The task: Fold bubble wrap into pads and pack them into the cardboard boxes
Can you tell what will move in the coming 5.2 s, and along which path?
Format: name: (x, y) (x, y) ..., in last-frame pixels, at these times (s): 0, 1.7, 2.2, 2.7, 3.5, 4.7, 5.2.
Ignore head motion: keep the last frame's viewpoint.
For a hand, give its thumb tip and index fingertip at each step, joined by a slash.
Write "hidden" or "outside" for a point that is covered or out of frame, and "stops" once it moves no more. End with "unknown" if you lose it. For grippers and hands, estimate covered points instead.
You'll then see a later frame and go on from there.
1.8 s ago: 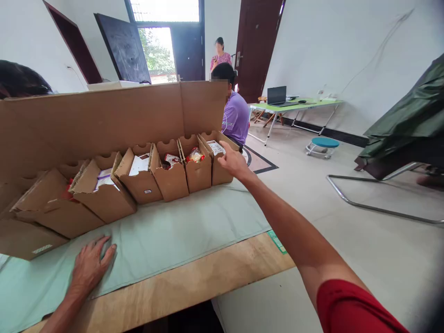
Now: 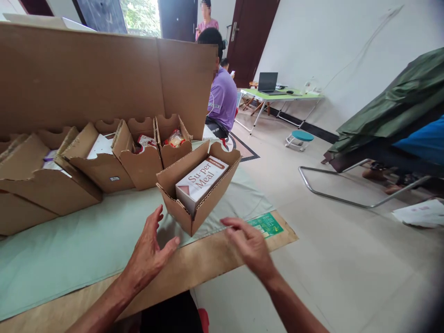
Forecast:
clear bubble wrap sheet: hidden hidden outside outside (105, 252) (108, 244) (117, 238)
left hand: (175, 234)/(162, 205) (73, 274)/(83, 252) outside outside (62, 294)/(70, 280) (95, 252)/(104, 234) (76, 264)/(73, 241)

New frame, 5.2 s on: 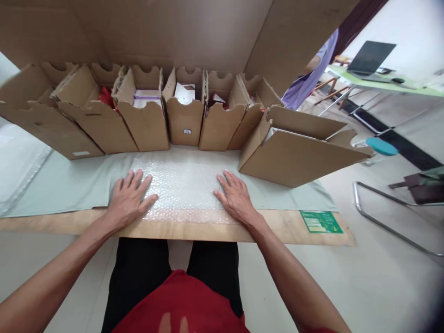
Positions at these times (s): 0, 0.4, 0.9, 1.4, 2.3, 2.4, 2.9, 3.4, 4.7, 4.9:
clear bubble wrap sheet: (184, 187) (180, 189) (178, 187) (180, 190) (189, 209) (190, 208) (191, 207) (190, 207) (198, 220) (186, 216)
left hand: (155, 195)/(150, 177) (151, 196)/(145, 179) (158, 198)/(153, 179) (143, 216)/(141, 197) (134, 213)/(125, 217) (134, 209)/(127, 211) (139, 207)/(135, 196) (139, 206)/(137, 199) (155, 161)/(158, 162) (177, 152)/(179, 154)
right hand: (213, 190)/(215, 176) (215, 193)/(215, 178) (204, 195)/(204, 180) (221, 220)/(212, 214) (246, 223)/(244, 220) (247, 217)/(246, 219) (244, 211)/(243, 203) (245, 210)/(244, 213) (230, 243)/(226, 217) (196, 263)/(185, 255)

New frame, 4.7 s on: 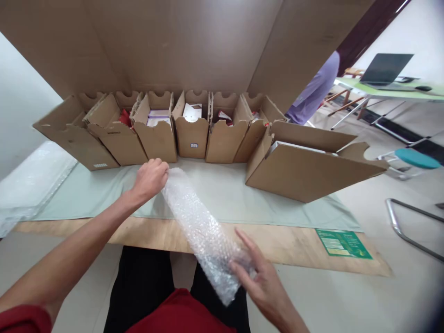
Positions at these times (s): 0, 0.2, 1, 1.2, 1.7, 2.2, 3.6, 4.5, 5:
clear bubble wrap sheet: (201, 233) (190, 228) (183, 208) (180, 199) (180, 195) (183, 195) (182, 207) stops
left hand: (163, 173)/(165, 174) (183, 165)/(185, 167) (158, 212)/(179, 209) (164, 219)/(178, 208) (168, 210)/(167, 195) (170, 207)/(171, 195) (168, 222)/(171, 213) (170, 211)/(171, 201) (173, 225)/(177, 210)
right hand: (234, 259)/(231, 231) (199, 279)/(187, 269) (201, 240)/(190, 229) (197, 224)/(188, 213) (192, 201)/(192, 191) (188, 213)/(191, 196) (191, 222)/(188, 217) stops

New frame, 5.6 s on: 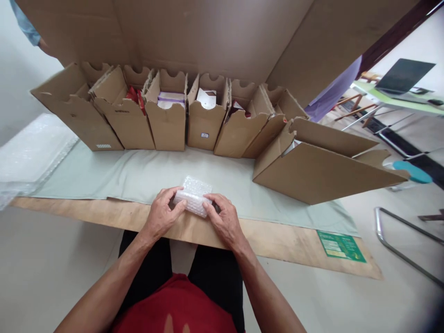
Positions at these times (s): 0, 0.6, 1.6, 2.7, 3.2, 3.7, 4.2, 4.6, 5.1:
cardboard box holding a white Su-per Meal carton: (320, 164) (320, 164) (320, 164) (335, 169) (325, 168) (324, 169) (323, 168) (325, 168) (336, 168)
clear bubble wrap sheet: (194, 197) (194, 196) (190, 208) (425, 119) (315, 138) (303, 134) (292, 140) (294, 144) (297, 142)
left hand: (183, 199)/(183, 189) (183, 199)/(185, 189) (185, 208)/(186, 200) (296, 151)/(304, 152) (296, 150)/(299, 155) (295, 149)/(298, 154) (293, 151)/(295, 154) (285, 155)/(300, 129) (312, 168)/(303, 143)
right hand: (205, 201)/(201, 197) (201, 188)/(200, 181) (195, 212)/(194, 201) (433, 120)/(434, 126) (321, 143)/(329, 142) (313, 135)/(313, 137) (294, 147)/(291, 145) (302, 143)/(301, 146) (380, 186)/(368, 179)

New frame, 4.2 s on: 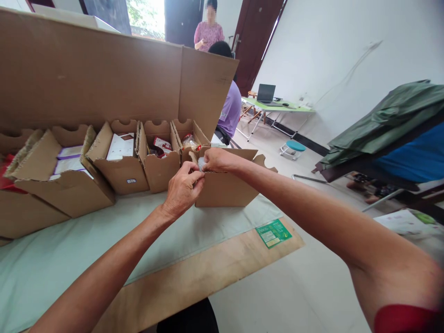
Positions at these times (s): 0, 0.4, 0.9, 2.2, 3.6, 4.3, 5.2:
cardboard box holding a white Su-per Meal carton: (228, 182) (229, 182) (233, 179) (123, 211) (247, 220) (224, 151) (219, 143)
clear bubble wrap sheet: (203, 164) (203, 169) (204, 166) outside hidden hidden hidden
left hand: (200, 178)/(205, 179) (196, 183)/(196, 161) (220, 186)/(209, 165) (53, 283)/(27, 257) (215, 217)/(207, 197) (210, 215)/(213, 204) (209, 216)/(214, 209)
right hand: (205, 170)/(205, 167) (207, 167)/(209, 169) (261, 185)/(258, 177) (138, 242)/(150, 217) (272, 247)/(304, 220) (223, 160)/(247, 147) (211, 160)/(213, 143)

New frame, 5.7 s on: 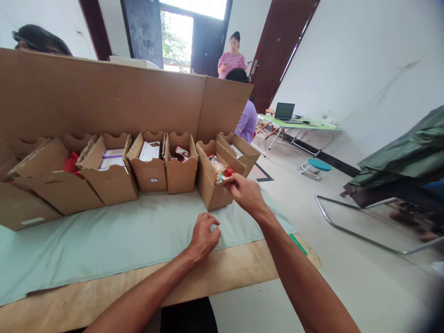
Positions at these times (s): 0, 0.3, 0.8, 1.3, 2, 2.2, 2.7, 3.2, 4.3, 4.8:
cardboard box holding a red and clear snack bag: (217, 177) (255, 224) (226, 210) (161, 191) (170, 185) (168, 186) (165, 183) (161, 192) stops
clear bubble wrap sheet: hidden hidden hidden hidden outside outside outside outside (140, 260) (159, 254)
left hand: (213, 230)/(219, 226) (197, 235)/(194, 215) (189, 227)/(181, 208) (141, 223)/(130, 206) outside/(1, 256) outside outside outside (118, 252)/(128, 238) (127, 254)/(132, 239)
right hand: (229, 184)/(225, 183) (308, 258)/(304, 231) (246, 241)/(256, 230) (189, 205)/(196, 197) (185, 211)/(195, 205) (184, 211)/(194, 205) (184, 211)/(194, 205) (191, 210)/(199, 199) (180, 240)/(179, 235) (197, 235)/(192, 230)

